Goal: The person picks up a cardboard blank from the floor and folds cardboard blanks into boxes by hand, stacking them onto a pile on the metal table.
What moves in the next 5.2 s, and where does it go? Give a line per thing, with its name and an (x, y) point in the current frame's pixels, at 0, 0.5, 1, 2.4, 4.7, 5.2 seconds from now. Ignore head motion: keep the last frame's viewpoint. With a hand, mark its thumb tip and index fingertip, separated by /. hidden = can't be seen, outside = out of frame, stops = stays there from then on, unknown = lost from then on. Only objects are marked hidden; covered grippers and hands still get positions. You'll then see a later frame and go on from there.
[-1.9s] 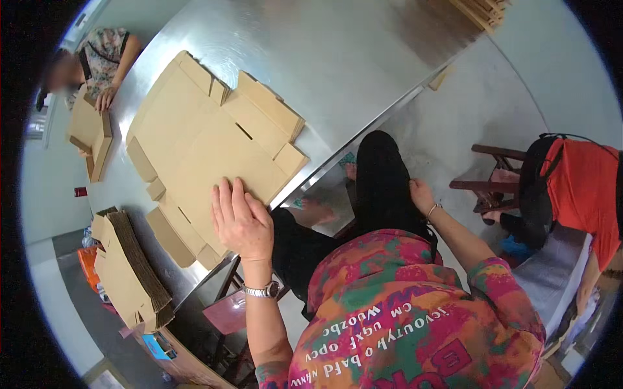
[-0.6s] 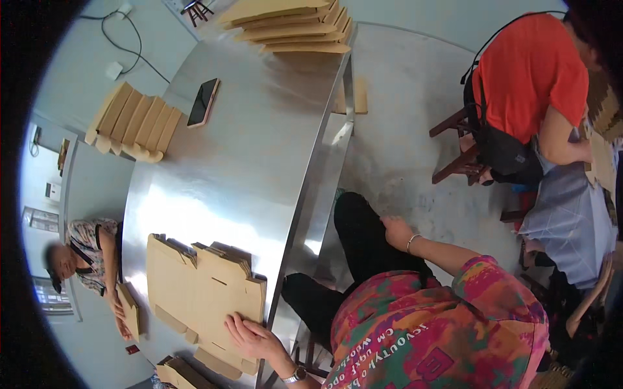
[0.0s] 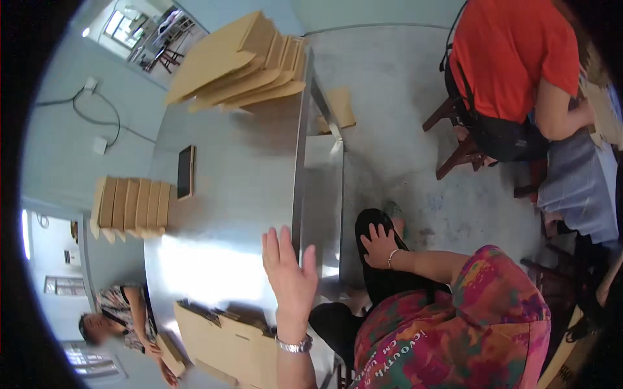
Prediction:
brown cardboard box blank: (337, 109) (337, 109) (337, 109) (337, 109) (164, 86) (210, 366)
left hand: (308, 249)/(283, 229) (301, 152)/(282, 123) (295, 161)/(277, 139) (356, 142)/(352, 145) (254, 361)/(241, 369) (273, 349)/(266, 351)
right hand: (367, 255)/(364, 235) (387, 238)/(388, 222) (408, 233)/(410, 222) (371, 141)/(371, 143) outside/(248, 14) (237, 331)/(235, 326)

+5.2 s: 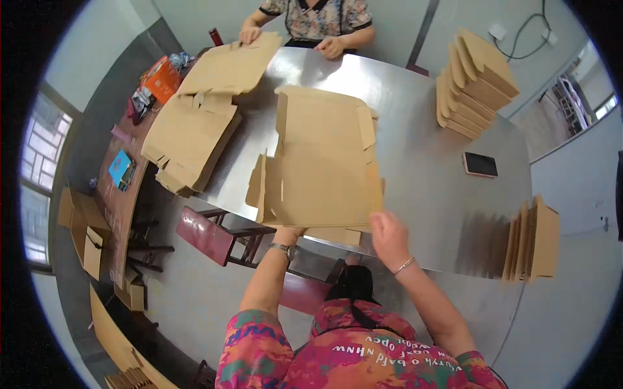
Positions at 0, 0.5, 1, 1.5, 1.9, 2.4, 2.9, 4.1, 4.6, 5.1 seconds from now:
brown cardboard box blank: (321, 160) (310, 168) (320, 158) (345, 172) (322, 170) (319, 172) (314, 178) (321, 177) (308, 183) (298, 183)
left hand: (312, 206)/(305, 192) (307, 213)/(303, 204) (293, 223)/(294, 213) (321, 239)/(320, 230) (315, 234)/(314, 232) (319, 229)/(314, 220) (320, 226)/(315, 214) (312, 224)/(315, 208) (282, 244)/(284, 235) (265, 235)/(255, 220)
right hand: (375, 221)/(376, 216) (407, 240)/(420, 222) (408, 237)/(423, 225) (413, 232)/(418, 224) (414, 234)/(419, 227) (415, 234)/(420, 226) (415, 231)/(420, 223) (414, 234)/(416, 229) (418, 240)/(423, 232) (280, 231)/(281, 225)

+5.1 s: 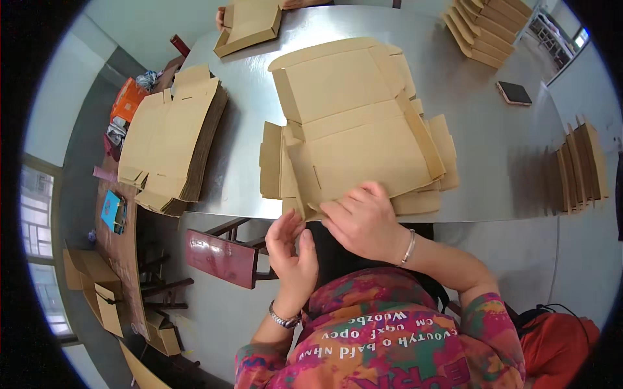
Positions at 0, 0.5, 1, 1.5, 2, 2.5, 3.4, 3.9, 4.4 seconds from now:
brown cardboard box blank: (350, 131) (355, 125) (353, 125) (358, 144) (352, 138) (352, 135) (356, 135) (354, 137) (349, 144)
left hand: (305, 231)/(286, 214) (314, 202)/(304, 187) (323, 182)/(313, 163) (305, 198)/(303, 172) (301, 134)/(285, 130) (298, 139)/(298, 136) (310, 140)/(295, 112) (309, 142)/(301, 126) (309, 149)/(301, 138)
right hand: (329, 220)/(329, 209) (331, 220)/(337, 210) (429, 149)/(433, 131) (425, 172)/(428, 162) (411, 129)/(422, 115) (402, 114)/(413, 113) (403, 109)/(404, 110) (407, 128)/(413, 117) (411, 146)/(410, 132)

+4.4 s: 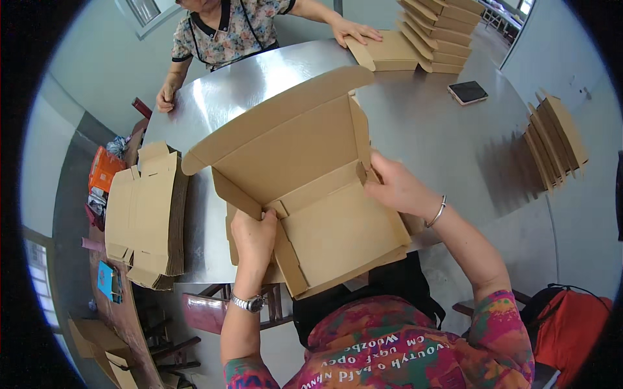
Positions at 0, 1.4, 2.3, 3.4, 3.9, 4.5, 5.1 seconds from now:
brown cardboard box blank: (311, 190) (328, 258) (375, 209) (571, 118) stops
brown cardboard box blank: (375, 259) (375, 259) (375, 259) (375, 259) (375, 259) (375, 259) (337, 168)
left hand: (271, 210)/(261, 200) (256, 252)/(256, 228) (307, 218)/(281, 170) (290, 213)/(278, 189) (336, 262)/(322, 226) (343, 256)/(331, 235) (337, 262)/(339, 231)
right hand: (365, 185)/(362, 170) (385, 240)/(369, 197) (427, 219)/(433, 163) (602, 158)/(604, 161) (450, 186)/(448, 169) (423, 195)/(424, 178) (416, 194)/(416, 174)

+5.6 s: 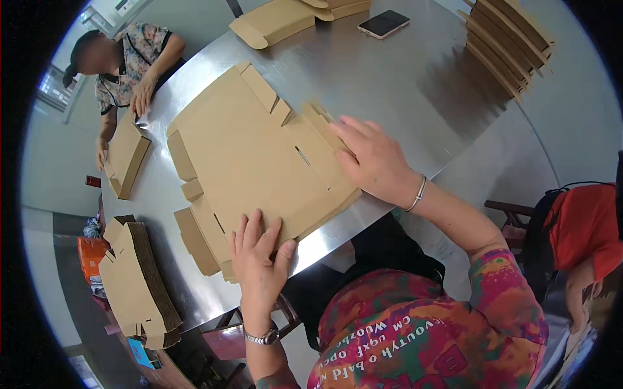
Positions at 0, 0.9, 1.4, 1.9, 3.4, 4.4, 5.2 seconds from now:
brown cardboard box blank: (253, 170) (249, 169) (249, 168) (250, 172) (257, 173) (263, 189) (265, 185)
left hand: (292, 242)/(277, 222) (275, 227)/(269, 233) (279, 228)/(272, 235) (284, 226)/(276, 232) (249, 258)/(228, 241) (242, 267)/(238, 266) (199, 210)/(208, 211)
right hand: (345, 148)/(340, 127) (341, 162)/(336, 145) (321, 166)/(326, 141) (303, 163)/(308, 147) (330, 167)/(333, 160) (329, 180)/(332, 171) (290, 141)/(296, 129)

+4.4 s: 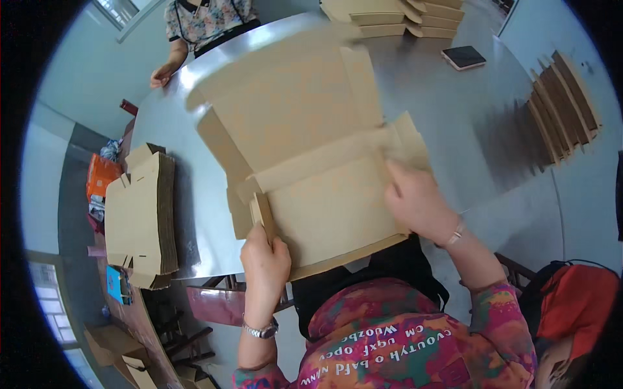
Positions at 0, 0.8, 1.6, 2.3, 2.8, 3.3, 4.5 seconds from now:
brown cardboard box blank: (316, 170) (314, 168) (320, 186) (331, 221) (331, 209) (328, 251) (504, 114)
left hand: (271, 239)/(266, 238) (245, 169)/(253, 172) (266, 203)/(259, 203) (272, 231)/(257, 207) (268, 234)/(263, 217) (258, 235)/(255, 211) (272, 178)/(249, 143)
right hand: (391, 185)/(396, 177) (362, 134)/(367, 124) (375, 170)/(381, 154) (386, 189)/(376, 156) (385, 186)/(386, 170) (404, 221)/(373, 180) (553, 141)/(545, 112)

